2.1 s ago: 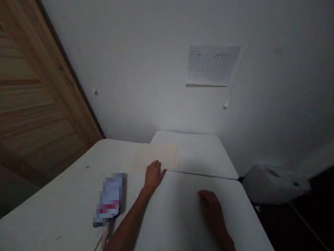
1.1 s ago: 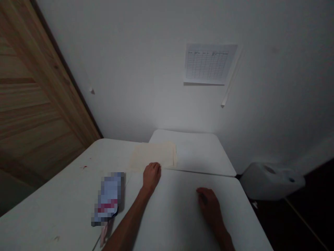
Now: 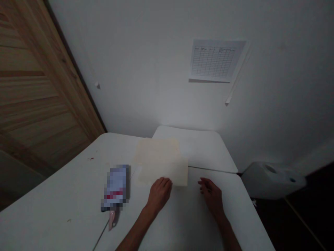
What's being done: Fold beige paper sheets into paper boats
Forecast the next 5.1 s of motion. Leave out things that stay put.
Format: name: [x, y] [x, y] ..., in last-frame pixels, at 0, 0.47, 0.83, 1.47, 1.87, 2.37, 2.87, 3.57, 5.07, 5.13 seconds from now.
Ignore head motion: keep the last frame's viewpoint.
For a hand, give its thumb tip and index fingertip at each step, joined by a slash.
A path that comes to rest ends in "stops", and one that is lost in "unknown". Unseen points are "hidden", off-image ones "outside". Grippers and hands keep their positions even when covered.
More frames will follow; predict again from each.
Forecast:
beige paper sheet: [164, 169] [170, 182] [173, 184] [179, 190] [181, 187] [184, 190] [183, 204] [185, 207] [182, 205] [181, 205]
left hand: [170, 185]/[173, 184] [177, 199]/[179, 201] [179, 205]/[182, 206] [158, 185]/[155, 178] [157, 183]/[155, 183] [153, 188]/[153, 183] [157, 196]/[155, 197] [191, 209]/[194, 192] [172, 200]/[170, 182] [172, 200]/[170, 182]
right hand: [202, 185]/[201, 180] [196, 185]/[197, 182] [196, 190]/[198, 184] [204, 193]/[205, 187] [208, 192]/[209, 187] [217, 192]/[215, 188] [211, 199]/[210, 199] [208, 201]/[209, 194] [196, 195]/[195, 185] [187, 198]/[186, 186]

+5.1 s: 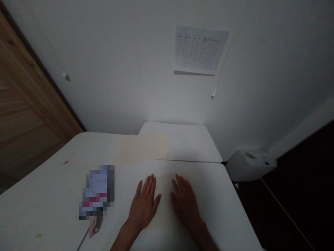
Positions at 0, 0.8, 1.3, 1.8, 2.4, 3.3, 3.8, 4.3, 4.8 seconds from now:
right hand: [175, 192]/[174, 181] [184, 189]/[189, 176] [193, 186]/[196, 178] [192, 189]/[193, 182] [190, 190]/[191, 183] [196, 183]/[197, 177] [196, 186]/[195, 184] [198, 185]/[197, 186] [198, 194]/[200, 195]

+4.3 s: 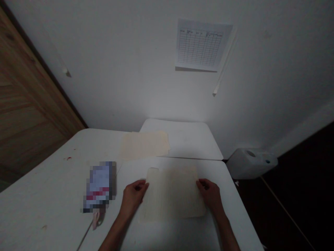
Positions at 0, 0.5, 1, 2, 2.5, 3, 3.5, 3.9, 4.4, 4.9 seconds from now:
beige paper sheet: [172, 193] [174, 192] [170, 193] [168, 194] [166, 194] [172, 199] [172, 199] [174, 198] [171, 193] [170, 186]
left hand: [150, 183]/[148, 183] [151, 182]/[150, 185] [154, 181]/[153, 186] [164, 181]/[163, 182] [164, 183]/[162, 184] [169, 188]/[169, 187] [169, 186]/[168, 182] [169, 186]/[168, 181] [166, 182]/[166, 180] [163, 180]/[164, 176]
right hand: [198, 181]/[197, 182] [199, 190]/[200, 191] [192, 187]/[189, 181] [178, 204]/[175, 193] [180, 202]/[176, 192] [181, 179]/[181, 174] [178, 179]/[181, 174] [178, 179]/[181, 173] [180, 180]/[180, 174] [179, 183]/[180, 180]

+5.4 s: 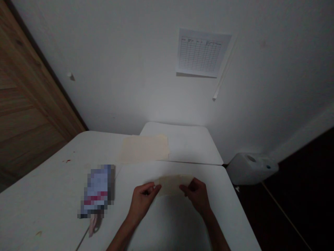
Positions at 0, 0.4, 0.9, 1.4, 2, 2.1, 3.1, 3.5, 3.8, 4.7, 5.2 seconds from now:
beige paper sheet: [171, 186] [170, 188] [170, 189] [170, 198] [171, 201] stops
left hand: [160, 187]/[157, 193] [154, 189]/[158, 184] [160, 189]/[159, 188] [159, 183]/[157, 180] [162, 178]/[162, 179] stops
right hand: [181, 187]/[183, 184] [186, 190]/[183, 181] [183, 184]/[188, 172] [180, 185]/[185, 175] [180, 183]/[183, 176] [180, 182]/[183, 175] [178, 180]/[181, 172] stops

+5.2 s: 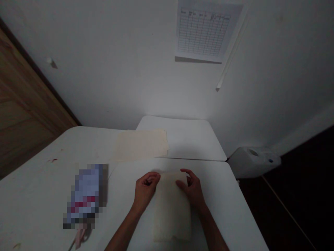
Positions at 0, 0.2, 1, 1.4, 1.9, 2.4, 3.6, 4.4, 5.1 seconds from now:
beige paper sheet: [172, 205] [173, 205] [174, 208] [174, 207] [172, 207] [172, 207] [171, 204] [169, 199] [172, 193]
right hand: [177, 181]/[181, 171] [178, 180]/[181, 171] [185, 175]/[186, 170] [185, 175]/[188, 169] [186, 174]/[187, 171] [186, 174]/[187, 171] [182, 177]/[181, 180] [181, 180]/[179, 184] [183, 177]/[182, 180]

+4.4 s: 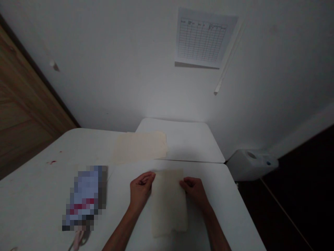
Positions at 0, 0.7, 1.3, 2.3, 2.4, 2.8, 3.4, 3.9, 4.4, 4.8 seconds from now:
beige paper sheet: [169, 201] [171, 195] [171, 187] [172, 182] [173, 182] [174, 179] [174, 178] stops
left hand: [156, 175]/[155, 175] [160, 176]/[159, 177] [160, 177]/[160, 177] [161, 178]/[160, 180] stops
right hand: [180, 182]/[179, 186] [183, 179]/[182, 182] [184, 178]/[181, 180] [185, 177]/[182, 179] [185, 176]/[183, 179] [187, 175]/[185, 177] [187, 175]/[184, 177] [187, 175]/[184, 177] [186, 175]/[184, 178] [185, 177]/[183, 180]

